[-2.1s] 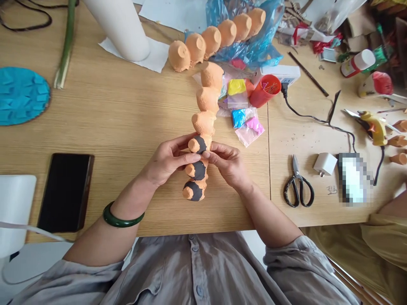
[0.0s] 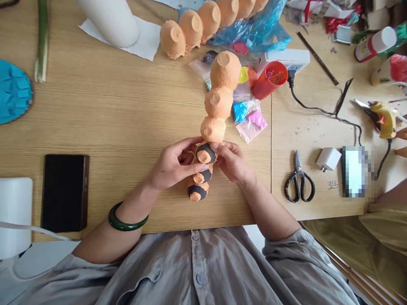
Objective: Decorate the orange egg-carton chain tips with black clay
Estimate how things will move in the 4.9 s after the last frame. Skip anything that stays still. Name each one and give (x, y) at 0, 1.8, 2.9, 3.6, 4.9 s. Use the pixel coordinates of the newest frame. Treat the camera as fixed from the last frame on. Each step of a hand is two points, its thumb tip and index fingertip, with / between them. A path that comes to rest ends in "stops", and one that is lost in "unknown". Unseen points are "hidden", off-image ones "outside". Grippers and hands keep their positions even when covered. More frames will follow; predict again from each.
orange egg-carton strip with black clay rings: (211, 138) (204, 135) (191, 139) stops
left hand: (209, 164)/(208, 140) (203, 152)/(203, 135) (171, 124)/(182, 126) (173, 124)/(198, 130) (206, 146)/(196, 160)
right hand: (209, 140)/(207, 153) (203, 149)/(206, 154) (202, 146)/(206, 146) (200, 154)/(193, 151) (200, 153)/(197, 153)

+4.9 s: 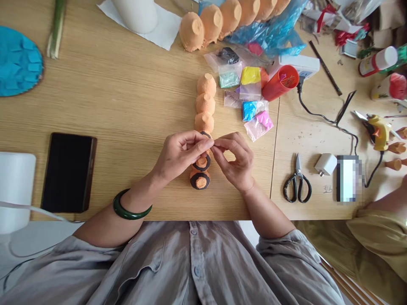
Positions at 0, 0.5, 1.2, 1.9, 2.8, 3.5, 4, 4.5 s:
orange egg-carton strip with black clay rings: (203, 130) (203, 130) (211, 133) (209, 135) (207, 133) (205, 132) (204, 131) (213, 129)
left hand: (219, 138)/(206, 152) (206, 131)/(202, 139) (205, 139)/(204, 138) (213, 140)/(215, 143) (210, 135)/(210, 139) (203, 132)/(206, 139) (202, 134)/(204, 140) (214, 144)/(215, 134)
right hand: (211, 146)/(207, 145) (219, 140)/(215, 142) (226, 130)/(219, 137) (234, 129)/(227, 134) (216, 150)/(210, 146) (214, 150)/(212, 150) (233, 129)/(217, 139) (227, 131)/(222, 142)

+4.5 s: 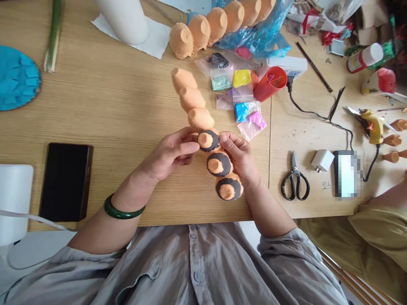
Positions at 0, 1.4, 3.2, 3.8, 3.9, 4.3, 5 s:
orange egg-carton strip with black clay rings: (205, 130) (203, 129) (205, 139) (206, 135) stops
left hand: (206, 145)/(208, 136) (204, 138)/(203, 131) (211, 149)/(203, 137) (213, 146)/(204, 134) (210, 141)/(203, 134) (211, 143)/(208, 139) (207, 153)/(191, 102)
right hand: (218, 132)/(215, 143) (208, 146)/(209, 142) (205, 160)/(214, 156) (208, 152)/(212, 151) (214, 145)/(212, 149) (210, 144)/(210, 153) (215, 142)/(216, 156)

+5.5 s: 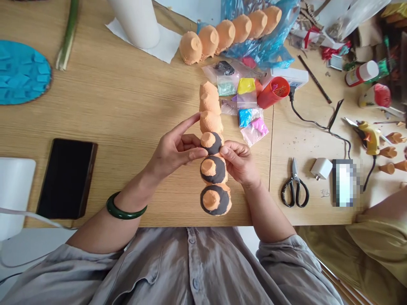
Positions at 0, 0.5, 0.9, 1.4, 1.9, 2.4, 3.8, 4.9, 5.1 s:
orange egg-carton strip with black clay rings: (211, 135) (209, 133) (211, 134) (210, 135) (209, 134) (211, 134) (188, 113) (209, 128) (212, 132)
left hand: (210, 151)/(207, 113) (211, 151)/(207, 112) (207, 147)/(214, 127) (210, 152)/(210, 133) (212, 151)/(212, 136) (209, 149)/(213, 133) (201, 130)/(194, 120) (213, 149)/(209, 122) (215, 156)/(212, 127)
right hand: (221, 145)/(218, 158) (221, 144)/(214, 153) (221, 141)/(218, 153) (220, 142)/(218, 154) (222, 142)/(220, 155) (225, 141)/(225, 153) (211, 157)/(209, 161) (216, 136)/(216, 140) (217, 136)/(217, 142)

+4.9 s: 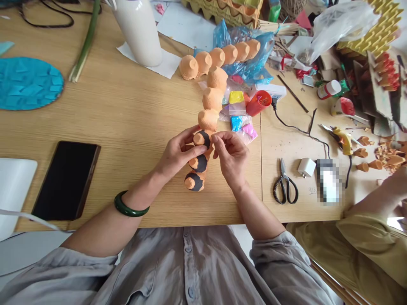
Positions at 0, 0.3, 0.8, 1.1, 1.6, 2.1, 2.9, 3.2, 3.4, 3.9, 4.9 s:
orange egg-carton strip with black clay rings: (206, 130) (209, 134) (205, 133) (203, 132) (203, 127) (195, 125) (194, 121) (193, 122) (201, 128) (199, 134) (198, 139)
left hand: (210, 148)/(205, 126) (212, 154)/(208, 131) (207, 144)/(205, 129) (204, 142)/(201, 128) (206, 142)/(201, 125) (188, 124)/(197, 136) (183, 124)/(198, 127) (197, 139)/(194, 126) (205, 145)/(195, 122) (203, 137)/(199, 132) (202, 138)/(199, 140)
right hand: (213, 133)/(212, 140) (213, 134)/(213, 142) (216, 146)/(203, 139) (218, 151)/(201, 137) (215, 140)/(207, 137) (208, 140)/(201, 143) (196, 152)/(190, 150) (205, 144)/(204, 143) (213, 138)/(212, 136) (210, 140)/(211, 137) (210, 141)/(209, 141)

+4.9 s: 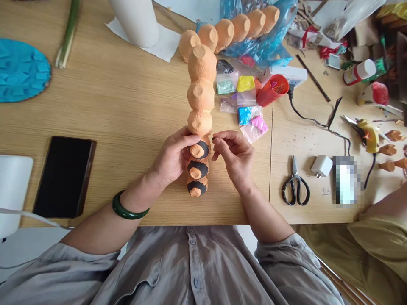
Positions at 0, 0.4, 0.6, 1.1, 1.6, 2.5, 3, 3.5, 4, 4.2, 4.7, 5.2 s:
orange egg-carton strip with black clay rings: (200, 136) (202, 138) (202, 139) (199, 139) (198, 141) (199, 135) (201, 141) (218, 140) (211, 148) (211, 149) (206, 152) (207, 150)
left hand: (204, 135)/(201, 137) (204, 139)/(203, 136) (205, 140)/(202, 139) (204, 144)/(202, 140) (203, 144)/(197, 146) (200, 137)/(201, 138) (200, 138)/(198, 144) unknown
right hand: (213, 138)/(213, 137) (207, 143)/(206, 143) (207, 143)/(206, 144) (201, 148)/(200, 151) (203, 154)/(198, 154) (215, 138)/(215, 138) (216, 127)/(214, 142) (224, 126)/(228, 147) (212, 136)/(216, 151) (212, 135)/(218, 152) (208, 138)/(213, 152) (209, 136)/(214, 153)

